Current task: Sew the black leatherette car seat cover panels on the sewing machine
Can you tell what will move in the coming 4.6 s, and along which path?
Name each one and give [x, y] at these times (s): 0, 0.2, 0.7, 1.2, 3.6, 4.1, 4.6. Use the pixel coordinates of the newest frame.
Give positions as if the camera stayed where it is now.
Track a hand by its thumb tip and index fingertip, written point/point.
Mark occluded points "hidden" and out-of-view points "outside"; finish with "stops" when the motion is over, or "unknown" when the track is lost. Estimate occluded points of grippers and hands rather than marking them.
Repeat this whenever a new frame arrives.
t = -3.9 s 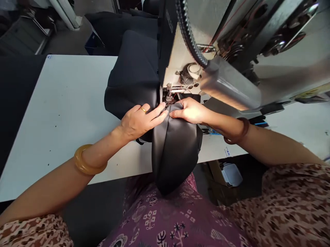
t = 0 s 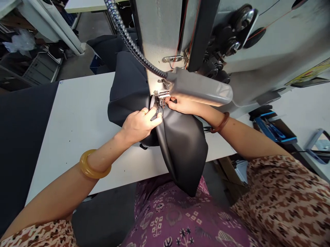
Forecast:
black leatherette seat cover: [157, 120] [158, 119] [158, 121] [157, 121] [147, 113] stops
blue thread snips: [208, 129] [208, 129] [208, 129] hidden [192, 105] [202, 117] [210, 126]
left hand: [150, 120]/[160, 116] [150, 120]/[159, 116] [151, 120]/[159, 115] [150, 121]/[159, 114] [176, 118]/[179, 118] [176, 118]/[179, 118] [183, 118]/[188, 112]
right hand: [166, 101]/[165, 104] [166, 101]/[162, 100] [166, 99]/[159, 98] [169, 103]/[168, 102] [187, 111]/[197, 104] unknown

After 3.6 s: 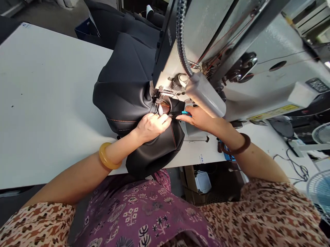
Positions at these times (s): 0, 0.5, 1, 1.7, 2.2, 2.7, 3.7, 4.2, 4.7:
black leatherette seat cover: [139, 106] [140, 106] [140, 108] [142, 112] [142, 114] [148, 121] [150, 120] [151, 116] [149, 113]
blue thread snips: [183, 113] [187, 126] [190, 136] [190, 139] stops
left hand: [166, 120]/[168, 120] [167, 120]/[168, 121] [172, 121]/[178, 118] unknown

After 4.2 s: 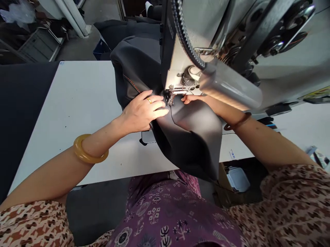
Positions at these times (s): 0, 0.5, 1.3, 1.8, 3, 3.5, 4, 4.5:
black leatherette seat cover: [166, 115] [164, 113] [160, 108] [158, 107] [162, 109] [163, 110] [162, 109] [161, 111]
left hand: [151, 119]/[167, 115] [150, 122]/[167, 120] [152, 111]/[161, 103] [159, 129]/[170, 126] [141, 113]/[145, 109] [201, 141]/[195, 128] [194, 135]/[192, 139] [174, 146]/[179, 144]

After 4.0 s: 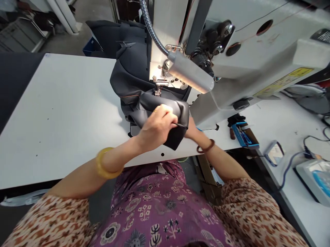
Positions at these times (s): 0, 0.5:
left hand: [173, 120]/[172, 124] [158, 133]/[163, 132]
right hand: [175, 120]/[180, 123] [180, 126]/[166, 120]

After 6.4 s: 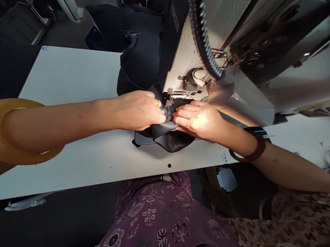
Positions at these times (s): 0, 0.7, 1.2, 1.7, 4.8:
black leatherette seat cover: [157, 106] [168, 114] [167, 113] [169, 118] [167, 126]
left hand: [152, 118]/[150, 123] [150, 123]/[165, 121] unknown
right hand: [173, 127]/[176, 121] [190, 141]/[195, 147] [169, 148]/[160, 150] [172, 134]/[157, 130] unknown

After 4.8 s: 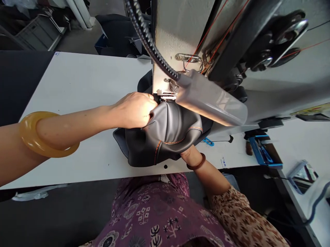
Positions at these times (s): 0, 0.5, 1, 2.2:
black leatherette seat cover: [161, 127] [162, 128] [161, 118] [151, 114]
left hand: [149, 111]/[148, 116] [148, 121]/[150, 120] [144, 120]/[147, 124] [151, 117]/[159, 112]

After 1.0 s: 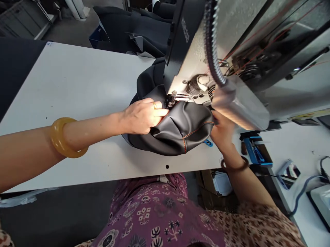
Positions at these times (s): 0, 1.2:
black leatherette seat cover: [168, 118] [158, 114]
left hand: [151, 119]/[153, 124] [159, 117]/[166, 113]
right hand: [209, 121]/[206, 118] [181, 126]/[174, 125]

